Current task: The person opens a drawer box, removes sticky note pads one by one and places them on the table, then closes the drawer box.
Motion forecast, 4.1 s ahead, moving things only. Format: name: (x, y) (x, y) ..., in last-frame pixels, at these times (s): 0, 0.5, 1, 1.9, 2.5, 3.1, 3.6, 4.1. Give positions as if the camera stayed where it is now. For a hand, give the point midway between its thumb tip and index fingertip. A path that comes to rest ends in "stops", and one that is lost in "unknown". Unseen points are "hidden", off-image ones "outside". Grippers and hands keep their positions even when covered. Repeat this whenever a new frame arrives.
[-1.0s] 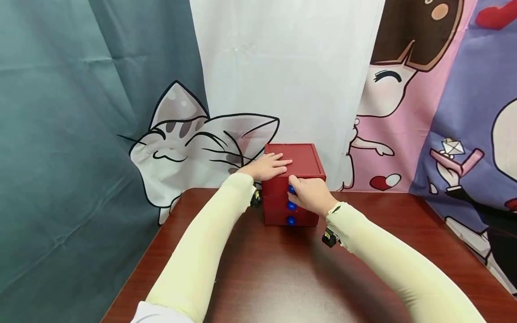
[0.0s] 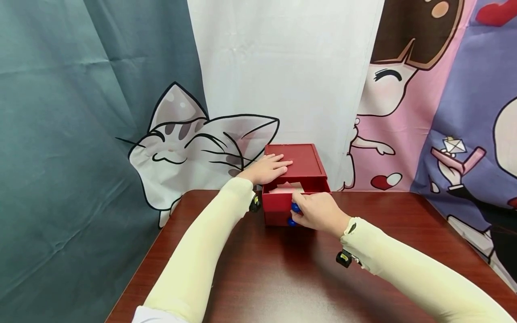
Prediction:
pink sticky note pad: (288, 187) (288, 187) (288, 187) (279, 197) (284, 195) (294, 185) (320, 165) (342, 165)
right hand: (295, 210) (297, 217) (292, 211) (287, 202) (289, 199) (301, 186) (333, 162) (355, 163)

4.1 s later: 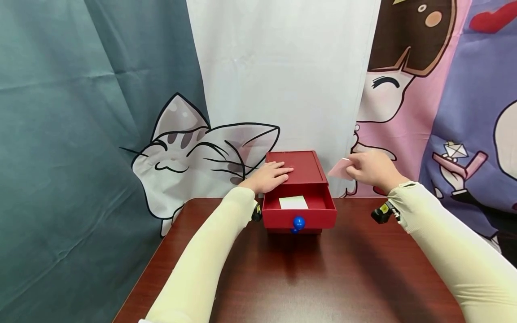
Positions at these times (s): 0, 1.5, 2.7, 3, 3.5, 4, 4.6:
pink sticky note pad: (341, 170) (342, 212) (342, 215) stops
right hand: (355, 168) (343, 216) (342, 226) (340, 222) (339, 192) (315, 173) (292, 195)

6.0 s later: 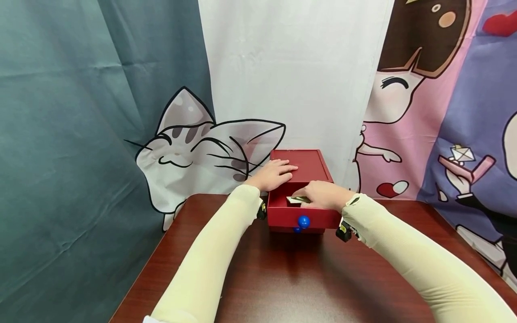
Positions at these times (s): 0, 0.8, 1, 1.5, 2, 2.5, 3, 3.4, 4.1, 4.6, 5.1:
pale yellow sticky note pad: (297, 200) (298, 196) (298, 195) (300, 192) (312, 183) (334, 177) (357, 178) (368, 185) (371, 217) (372, 223) (371, 222)
right hand: (293, 204) (297, 200) (297, 200) (300, 195) (313, 185) (336, 180) (361, 181) (371, 189) (373, 221) (375, 230) (371, 227)

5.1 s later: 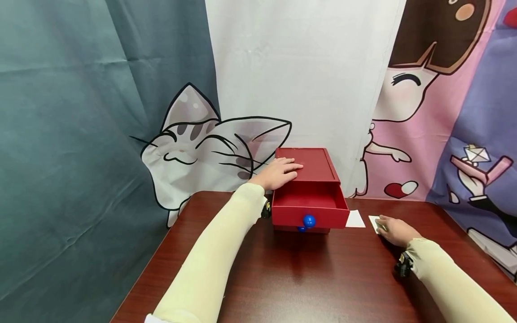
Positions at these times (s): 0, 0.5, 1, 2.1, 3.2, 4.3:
right hand: (378, 228) (376, 222) (376, 220) (365, 193) (329, 193) (328, 192)

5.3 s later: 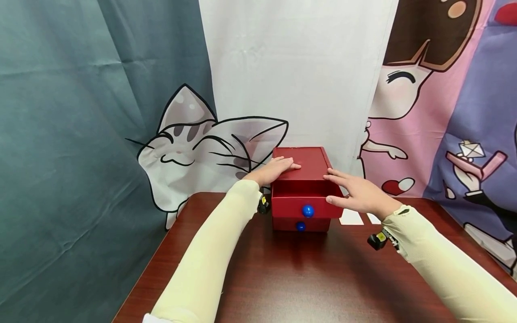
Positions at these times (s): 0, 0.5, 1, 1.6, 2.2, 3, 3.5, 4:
red drawer with blue knob: (308, 205) (305, 201) (304, 198) (304, 193) stops
left hand: (297, 163) (297, 162) (298, 162) (297, 162) (296, 161) (297, 162) (303, 171) (305, 175)

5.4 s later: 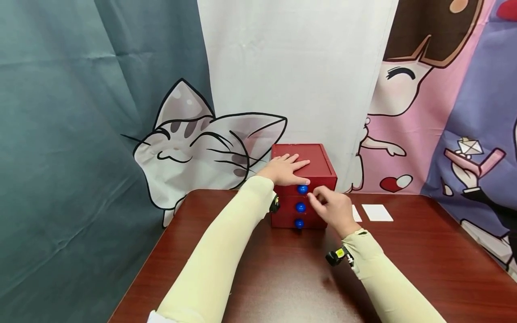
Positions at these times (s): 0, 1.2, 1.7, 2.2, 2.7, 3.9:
red drawer with blue knob: (301, 205) (301, 210) (303, 214) (303, 219) (304, 223) (302, 224)
right hand: (312, 196) (300, 213) (301, 220) (302, 226) (302, 231) (297, 211)

